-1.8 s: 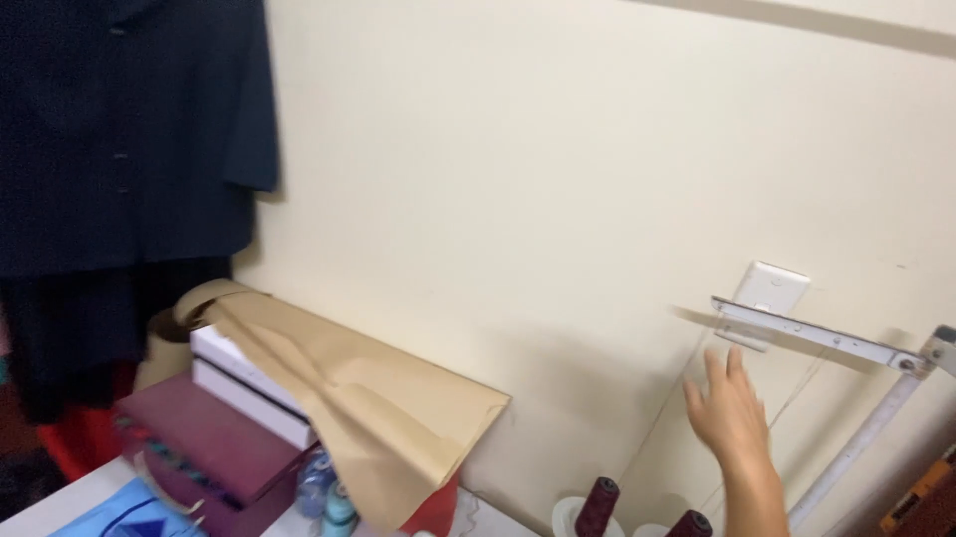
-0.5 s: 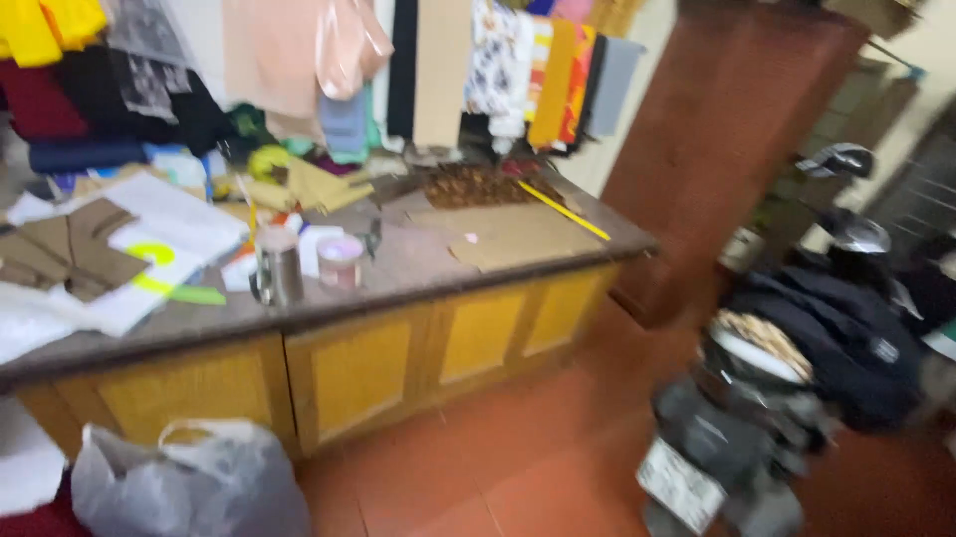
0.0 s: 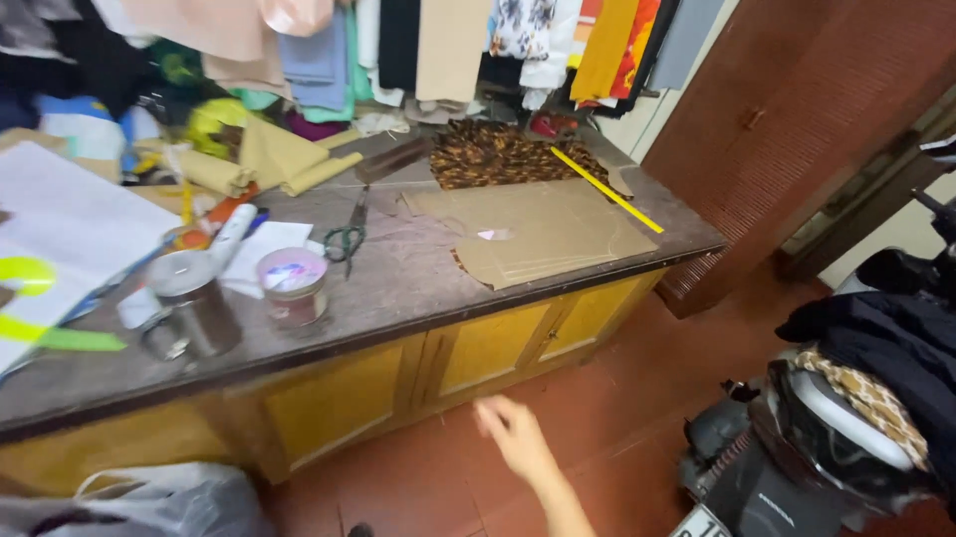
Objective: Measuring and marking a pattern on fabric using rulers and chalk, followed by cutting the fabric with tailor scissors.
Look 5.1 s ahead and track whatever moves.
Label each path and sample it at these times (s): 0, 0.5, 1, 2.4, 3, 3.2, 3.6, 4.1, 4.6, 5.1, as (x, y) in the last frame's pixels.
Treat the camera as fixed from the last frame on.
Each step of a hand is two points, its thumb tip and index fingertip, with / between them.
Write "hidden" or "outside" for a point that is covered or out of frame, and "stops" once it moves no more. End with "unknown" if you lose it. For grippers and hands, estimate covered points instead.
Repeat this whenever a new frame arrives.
transparent French curve ruler: (441, 230) (441, 230) (441, 230) (432, 229) (433, 227) (434, 223) (431, 210) (433, 178) (422, 197) (454, 235)
white triangular tailor's chalk: (485, 236) (485, 236) (485, 240) (486, 239) (486, 240) (486, 238) (485, 228) (482, 209) (477, 242) (478, 242)
right hand: (487, 416)/(489, 436) (501, 229)/(500, 235) (488, 229)/(489, 221) (492, 226)/(494, 220) (493, 225)/(491, 219) (492, 223)/(490, 215) (493, 210)/(492, 208) (485, 182)/(483, 189) (489, 225)/(486, 219) (489, 228)/(490, 221)

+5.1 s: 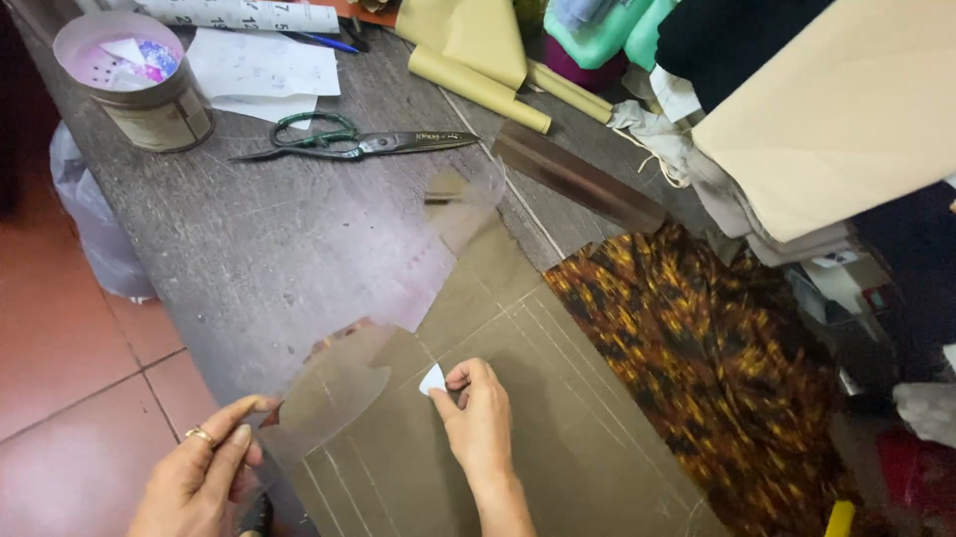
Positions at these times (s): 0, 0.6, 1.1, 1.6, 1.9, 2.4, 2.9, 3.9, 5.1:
transparent French curve ruler: (400, 321) (431, 336) (470, 360) (471, 364) (470, 367) (469, 362) (468, 366) (500, 350) (489, 351)
white triangular tailor's chalk: (433, 380) (551, 327) (578, 300) (557, 305) (556, 308) (558, 307) (557, 308) (576, 307) (565, 307)
left hand: (239, 429)/(267, 400) (315, 412)/(340, 386) (422, 430)/(400, 378) (419, 447)/(397, 387) (415, 443)/(398, 393) (384, 470)/(362, 428) (396, 464)/(358, 423) (409, 417)/(412, 407) (424, 437)/(403, 388)
right hand: (434, 390)/(449, 389) (531, 344)/(544, 332) (584, 307)/(585, 301) (560, 314)/(563, 305) (560, 314)/(561, 307) (559, 311)/(562, 305) (558, 312)/(561, 306) (579, 311)/(582, 306) (566, 308)/(570, 309)

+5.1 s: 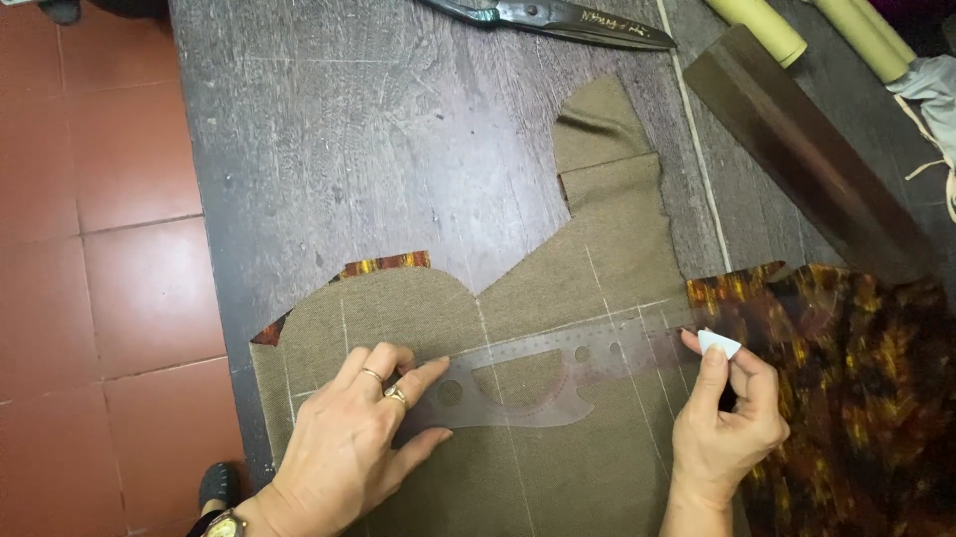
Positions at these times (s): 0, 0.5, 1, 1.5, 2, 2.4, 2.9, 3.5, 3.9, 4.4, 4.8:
transparent French curve ruler: (575, 359) (575, 360) (576, 358) (578, 357) (574, 358) (573, 360) (573, 360) (517, 366) stops
white triangular tailor's chalk: (717, 345) (717, 343) (719, 341) (721, 342) (716, 342) (713, 343) (714, 342) (714, 342) (738, 344) (521, 335) (492, 342)
left hand: (445, 432)/(442, 360) (445, 430)/(443, 360) (443, 429)/(441, 359) (441, 428)/(443, 359) (439, 428)/(441, 359) (438, 428)/(440, 360) (442, 429)/(440, 362) (594, 444)/(597, 376) (591, 435)/(585, 401) (593, 427)/(597, 401) (586, 431)/(594, 404)
right hand: (719, 347)/(722, 349) (720, 346)/(722, 347) (721, 347)/(722, 344) (723, 348)/(721, 345) (718, 347)/(717, 347) (716, 346)/(716, 347) (718, 345)/(717, 346) (716, 345)/(716, 344) (734, 346)/(735, 340) (538, 327)/(527, 328) (521, 332)/(537, 350)

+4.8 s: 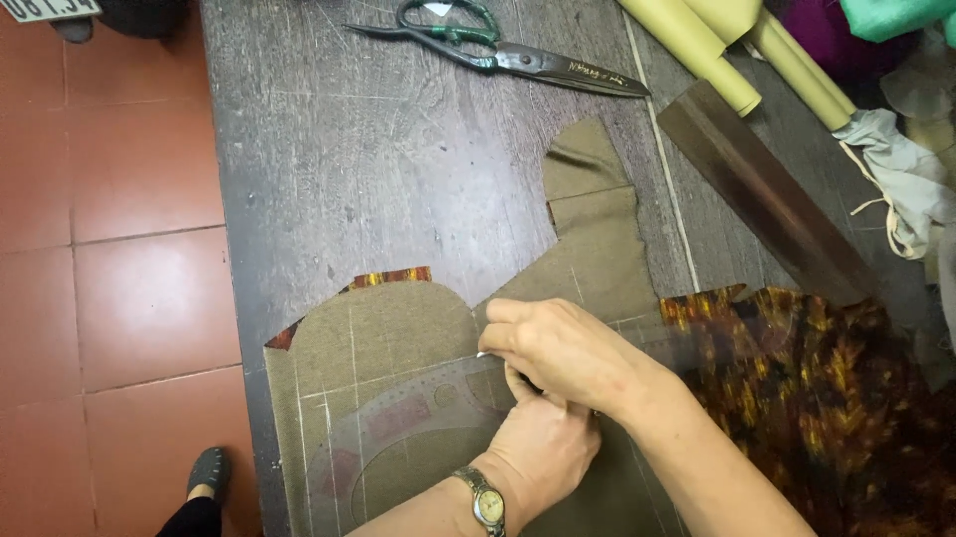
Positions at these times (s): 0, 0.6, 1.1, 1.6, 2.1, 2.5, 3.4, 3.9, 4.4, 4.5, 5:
transparent French curve ruler: (500, 379) (502, 375) (500, 374) (499, 377) (505, 386) (549, 373) outside (413, 418) (373, 460) (394, 441) (418, 429)
white triangular tailor's chalk: (484, 354) (535, 343) (613, 324) (582, 336) (701, 376) (611, 529) outside (578, 494) (551, 431) (552, 410) (614, 411)
left hand: (569, 440)/(576, 416) (578, 435)/(580, 412) (594, 429)/(588, 375) (579, 430)/(586, 394) (539, 424)/(572, 373) (473, 413)/(472, 343) outside outside (195, 521)/(216, 408) (200, 508)/(224, 416) (232, 482)/(254, 405)
right hand: (511, 345)/(524, 361) (559, 345)/(569, 359) (629, 330)/(624, 326) (604, 339)/(596, 337) (690, 403)/(684, 373) outside outside (588, 515)/(582, 514) (569, 433)/(566, 451) (563, 417)/(565, 437) (620, 419)/(618, 427)

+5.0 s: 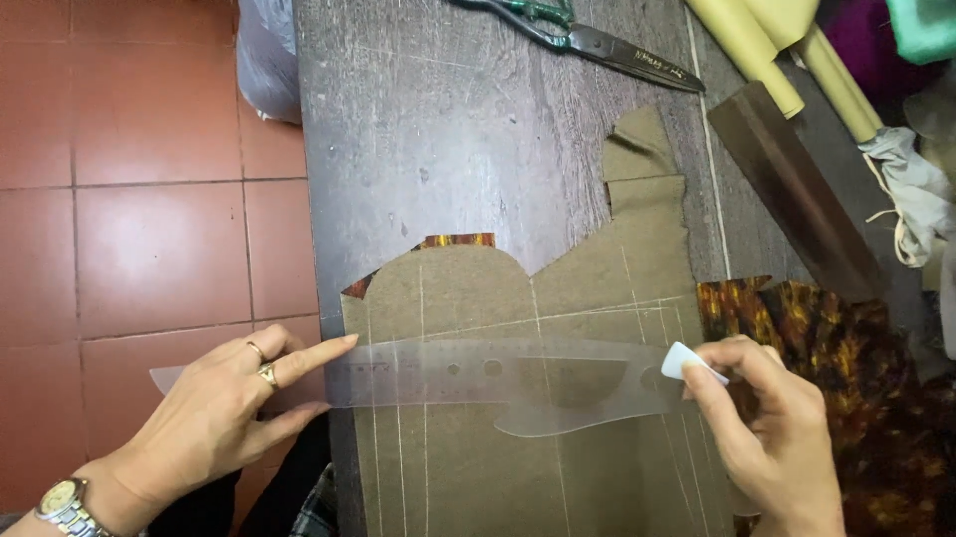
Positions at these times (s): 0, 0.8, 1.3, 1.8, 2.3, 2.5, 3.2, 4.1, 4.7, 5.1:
transparent French curve ruler: (503, 370) (511, 371) (509, 381) (501, 394) (497, 397) (493, 394) (495, 395) (501, 387) (481, 372) (479, 372)
white triangular tailor's chalk: (684, 362) (691, 362) (693, 454) (679, 458) (681, 464) (681, 465) (615, 493) (599, 375) (580, 379) (575, 380)
left hand: (318, 409)/(347, 340) (327, 415)/(348, 336) (243, 356)/(258, 360) (232, 336)/(240, 355) (232, 343)/(242, 361) (225, 341)/(242, 362) (248, 352)/(263, 361) (321, 420)/(344, 390) (317, 416)/(338, 387) (315, 415)/(337, 383)
right hand: (691, 370)/(687, 377) (699, 374)/(692, 379) (709, 462)/(697, 450) (690, 469)/(685, 454) (694, 477)/(685, 458) (695, 481)/(690, 460) (635, 501)/(624, 476) (597, 381)/(588, 375) (579, 380)/(575, 377) (574, 382)/(569, 378)

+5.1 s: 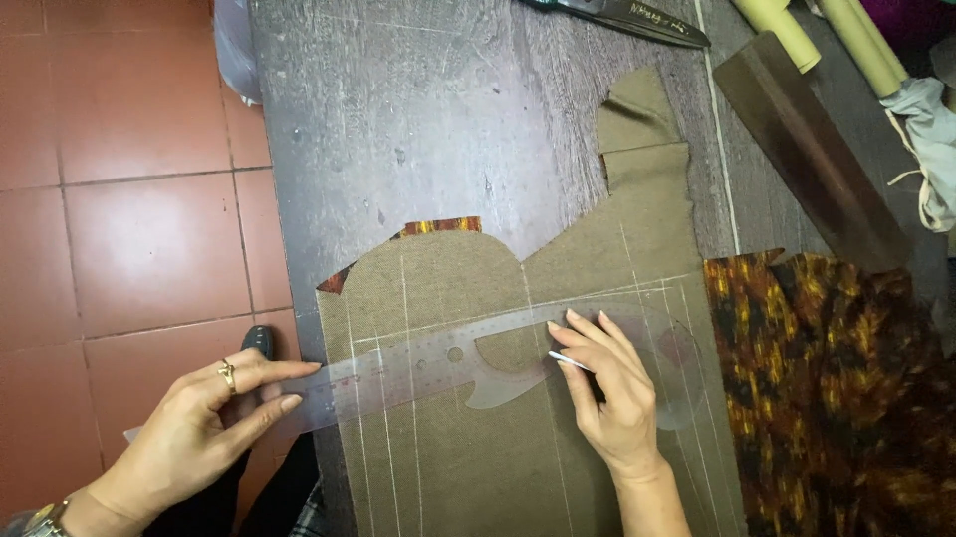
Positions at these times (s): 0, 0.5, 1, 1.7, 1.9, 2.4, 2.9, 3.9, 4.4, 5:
white triangular tailor's chalk: (566, 358) (563, 356) (563, 356) (563, 358) (562, 358) (559, 358) (557, 358) (367, 341) (341, 347) (492, 304)
left hand: (295, 404)/(317, 371) (294, 401)/(316, 368) (293, 400)/(317, 368) (292, 407)/(318, 368) (294, 406)/(318, 369) (301, 403)/(327, 366) (432, 414)/(460, 367) (452, 433)/(459, 417) (457, 431)/(458, 415) (481, 412)/(485, 341)
right hand: (565, 360)/(560, 356) (562, 360)/(559, 355) (561, 358)/(558, 353) (562, 360)/(557, 353) (562, 359)/(556, 354) (558, 359)/(553, 353) (555, 360)/(551, 352) (403, 323)/(402, 341) (395, 328)/(394, 350) (507, 306)/(503, 303)

